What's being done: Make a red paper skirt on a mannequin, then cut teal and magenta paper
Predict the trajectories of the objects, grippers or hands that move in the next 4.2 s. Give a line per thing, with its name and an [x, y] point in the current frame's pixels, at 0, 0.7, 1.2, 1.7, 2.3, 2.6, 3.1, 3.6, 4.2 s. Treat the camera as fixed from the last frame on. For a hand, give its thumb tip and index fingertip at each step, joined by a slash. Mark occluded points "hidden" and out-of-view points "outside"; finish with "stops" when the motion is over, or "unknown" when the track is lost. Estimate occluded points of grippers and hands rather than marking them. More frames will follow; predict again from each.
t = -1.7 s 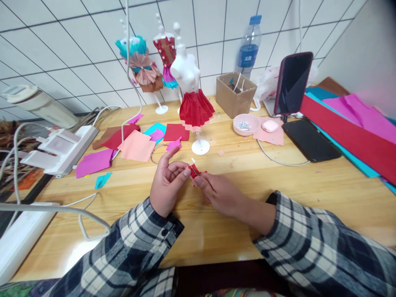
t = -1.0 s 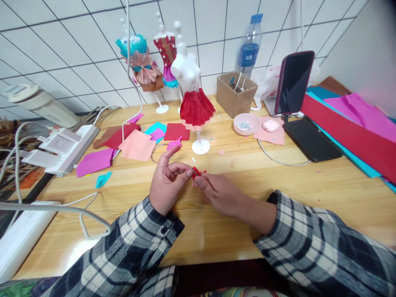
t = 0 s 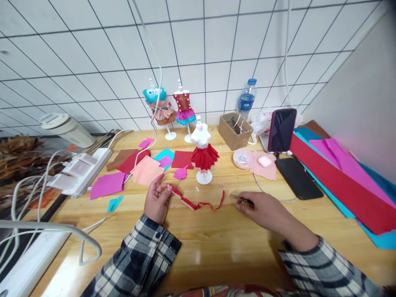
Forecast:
white mannequin with red paper skirt: [204, 153] [204, 153] [204, 153] [204, 153] [204, 153] [204, 153] [194, 171] [191, 181] [192, 182]
red and pink paper waistband strip: [184, 199] [182, 195] [182, 197] [193, 200] [208, 192] [215, 173] [211, 180] [205, 187] [201, 185]
thin red paper offcut: [217, 205] [216, 200] [243, 114] hidden hidden hidden hidden hidden hidden
black-handled thread snips: [242, 200] [250, 193] stops
left hand: [173, 186]/[164, 175] [171, 186]/[162, 175] [171, 187]/[163, 175] [188, 198]/[177, 175] [180, 181]/[175, 162] [194, 156]/[201, 118] [209, 157]/[198, 145] [195, 172]/[195, 161] [196, 189]/[191, 160]
right hand: [239, 206]/[239, 206] [221, 209]/[218, 211] [248, 107]/[245, 106] [203, 203]/[203, 177] [203, 194]/[201, 194] [209, 175]/[207, 175] [205, 185]/[203, 185] [194, 190]/[193, 190] [200, 186]/[202, 187]

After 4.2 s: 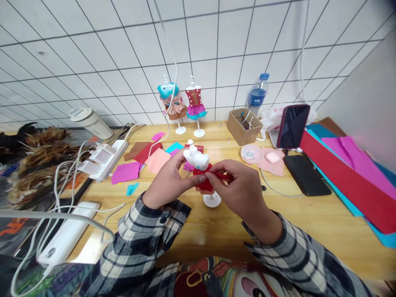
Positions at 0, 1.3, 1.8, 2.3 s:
white mannequin with red paper skirt: [202, 172] [190, 233] [188, 224] [186, 216]
red and pink paper waistband strip: [210, 173] [203, 222] [209, 216] [200, 212]
left hand: [206, 177]/[202, 151] [199, 205]/[208, 166] unknown
right hand: [210, 174]/[211, 175] [203, 221]/[195, 210] [208, 215]/[212, 218] [202, 211]/[202, 204]

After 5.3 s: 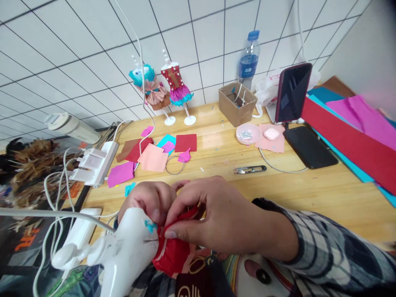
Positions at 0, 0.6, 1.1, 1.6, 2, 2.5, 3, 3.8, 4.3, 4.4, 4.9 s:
white mannequin with red paper skirt: hidden hidden [180, 198] [177, 189] [176, 188] [174, 186] [171, 168] [187, 176] [184, 175] [184, 171] [179, 175]
red and pink paper waistband strip: [169, 231] [171, 228] [185, 190] [179, 185] [178, 182] [176, 184] [168, 183] [185, 184] [181, 183] [179, 177] [175, 185]
right hand: [166, 236]/[165, 233] [172, 230]/[170, 223] [183, 196]/[177, 184] [187, 180]/[185, 179] [187, 182]/[186, 180] [184, 193]/[181, 194] [200, 181]/[193, 175] [219, 173]/[211, 171] [217, 170]/[210, 166] [216, 170]/[209, 166] [211, 176]/[202, 170]

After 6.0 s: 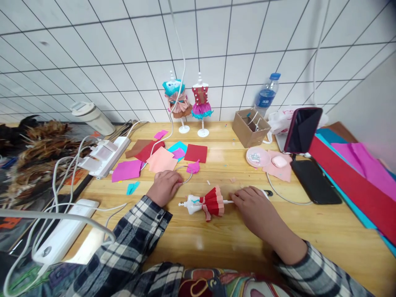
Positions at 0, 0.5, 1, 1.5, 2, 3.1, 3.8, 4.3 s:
thin tape roll: [183, 173] [195, 179] [200, 185] [196, 185] [199, 187] [176, 175] stops
left hand: [181, 183]/[182, 183] [187, 197]/[187, 193] [199, 208]/[200, 196] [200, 203]/[203, 192] [197, 199]/[201, 198] [200, 195]/[204, 198] [202, 193]/[213, 198] [201, 200]/[208, 199]
right hand: [243, 205]/[231, 198] [215, 199]/[217, 186] [206, 198]/[205, 187] [207, 194]/[203, 193] [214, 191]/[211, 196] [211, 193]/[216, 197] [214, 199]/[208, 193] [212, 198]/[208, 200]

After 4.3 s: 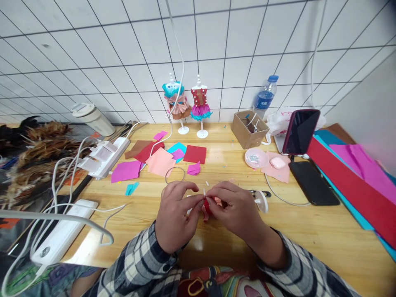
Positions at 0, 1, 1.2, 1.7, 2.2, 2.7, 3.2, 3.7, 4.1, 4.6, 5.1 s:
small piece of double-sided tape: [205, 195] [202, 200] [203, 202] [213, 202] [206, 204] [202, 199] [203, 199] [203, 200] [200, 203] [204, 208] hidden
left hand: [199, 201]/[206, 200] [202, 201]/[203, 206] [203, 203]/[205, 207] [207, 211]/[217, 211] [199, 213]/[210, 217] [194, 208]/[205, 209] [195, 209]/[205, 210] [194, 213]/[206, 211] [192, 217]/[203, 217] [197, 222]/[209, 223] [203, 212]/[208, 215]
right hand: [210, 199]/[205, 200] [208, 204]/[202, 202] [209, 205]/[205, 205] [212, 194]/[216, 197] [261, 134]/[264, 140] [250, 119]/[251, 116] [258, 120]/[252, 113] [214, 208]/[206, 205] [218, 216]/[201, 211] [216, 215]/[205, 212] [205, 206]/[207, 209]

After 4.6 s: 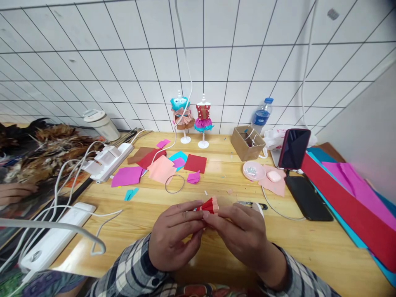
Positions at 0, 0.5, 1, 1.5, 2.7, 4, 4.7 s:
left hand: [196, 228]/[208, 229] [202, 218]/[208, 222] [198, 202]/[208, 210] [208, 211]/[209, 219] [193, 216]/[194, 209] [196, 221]/[200, 212] [196, 220]/[200, 212]
right hand: [215, 222]/[205, 218] [205, 212]/[206, 217] [213, 206]/[213, 206] [218, 202]/[219, 196] [202, 211]/[200, 212] [206, 213]/[202, 212] [211, 219]/[200, 213]

